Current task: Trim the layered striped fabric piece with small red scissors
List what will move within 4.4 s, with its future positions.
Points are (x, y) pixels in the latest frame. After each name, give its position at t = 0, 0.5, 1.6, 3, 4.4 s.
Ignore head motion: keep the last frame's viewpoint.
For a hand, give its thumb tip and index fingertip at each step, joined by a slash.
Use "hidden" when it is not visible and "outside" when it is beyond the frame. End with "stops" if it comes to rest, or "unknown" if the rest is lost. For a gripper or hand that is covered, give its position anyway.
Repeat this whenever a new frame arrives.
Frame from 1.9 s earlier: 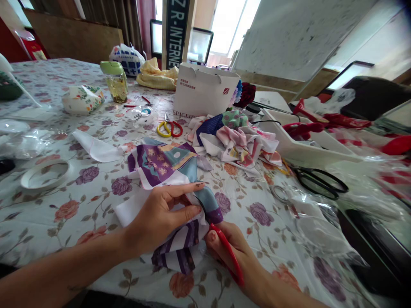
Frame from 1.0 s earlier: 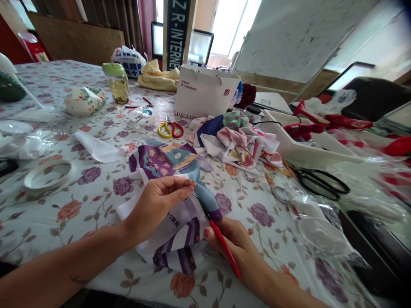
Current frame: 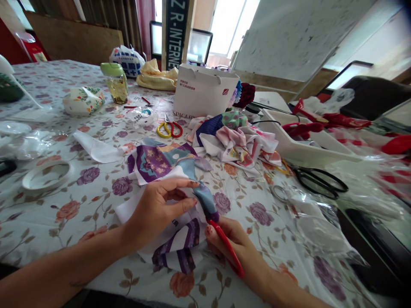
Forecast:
red-handled scissors: (222, 239) (225, 250) (222, 222) (217, 164) (219, 228)
left hand: (199, 200)/(199, 186) (204, 207)/(205, 187) (190, 187)/(188, 174) (204, 217)/(206, 196) (193, 187)/(193, 177)
right hand: (204, 224)/(214, 245) (207, 230)/(212, 260) (211, 204)/(210, 233) (207, 171)/(215, 166) (202, 214)/(205, 240)

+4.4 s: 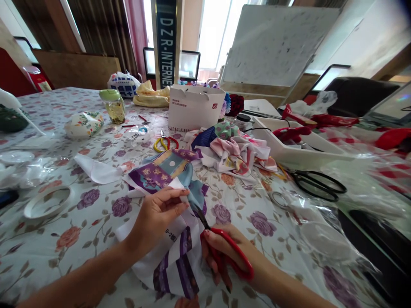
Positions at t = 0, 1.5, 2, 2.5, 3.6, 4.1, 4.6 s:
red-handled scissors: (218, 245) (234, 226) (227, 233) (224, 226) (217, 238) (216, 247) (216, 250)
purple, blue and white striped fabric piece: (171, 205) (177, 209) (177, 213) (175, 211) stops
left hand: (190, 203)/(189, 192) (204, 207)/(211, 203) (198, 194)/(200, 186) (201, 206)/(188, 190) (192, 200)/(185, 188) (191, 200)/(185, 185) (196, 206)/(189, 190)
right hand: (199, 231)/(206, 258) (207, 225)/(218, 218) (208, 226)/(218, 228) (206, 223)/(212, 223) (208, 223)/(204, 250) (205, 229)/(199, 260) (202, 236)/(199, 261)

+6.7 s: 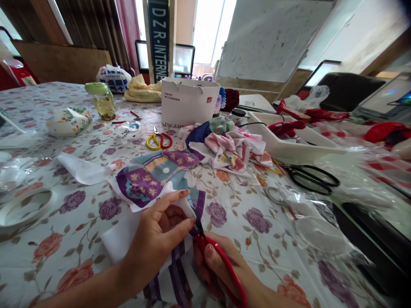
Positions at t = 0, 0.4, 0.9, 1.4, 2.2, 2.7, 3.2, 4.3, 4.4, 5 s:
right hand: (203, 242)/(203, 265) (206, 242)/(203, 268) (207, 245)/(207, 266) (205, 245)/(207, 267) (205, 248)/(206, 267) (205, 247)/(208, 271) (204, 247)/(211, 273) (202, 247)/(210, 269) stops

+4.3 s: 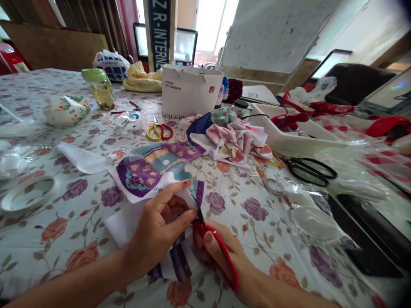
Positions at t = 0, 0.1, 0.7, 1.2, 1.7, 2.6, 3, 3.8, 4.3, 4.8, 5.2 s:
right hand: (202, 230)/(209, 250) (204, 232)/(210, 250) (205, 231)/(211, 251) (198, 230)/(208, 252) (196, 232)/(205, 251) (194, 233)/(203, 252) (196, 233)/(204, 252) (202, 230)/(206, 252) stops

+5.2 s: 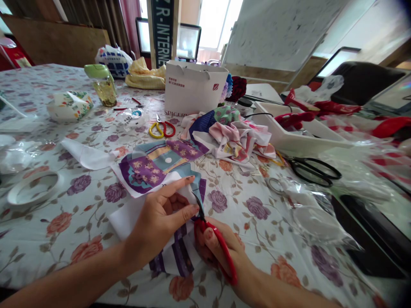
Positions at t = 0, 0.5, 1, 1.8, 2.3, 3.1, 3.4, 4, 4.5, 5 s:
left hand: (200, 204)/(194, 177) (200, 206)/(194, 177) (199, 204)/(193, 178) (192, 199)/(190, 181) (193, 203)/(192, 182) (195, 202)/(192, 180) (194, 202)/(191, 181) (194, 201)/(190, 180) (194, 202)/(192, 180) (197, 205)/(194, 180)

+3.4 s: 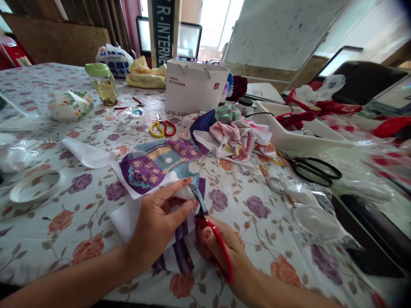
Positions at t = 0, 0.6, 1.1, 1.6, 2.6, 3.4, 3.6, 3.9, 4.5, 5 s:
red-handled scissors: (211, 234) (211, 232) (211, 231) (211, 231) (212, 232) (212, 233) (212, 232) (211, 229) (211, 223) (225, 210)
left hand: (195, 200)/(192, 180) (195, 200)/(191, 179) (195, 201)/(193, 179) (198, 203)/(194, 179) (201, 205)/(193, 175) (201, 206)/(194, 176) (202, 206)/(193, 176) (198, 195)/(193, 176) (186, 184)/(185, 176) (195, 192)/(193, 181)
right hand: (201, 225)/(209, 246) (201, 222)/(208, 243) (202, 221)/(208, 240) (201, 220)/(207, 239) (204, 222)/(208, 242) (204, 221)/(211, 243) (204, 221)/(212, 243) (197, 222)/(209, 240) (198, 214)/(212, 234) (195, 214)/(209, 206)

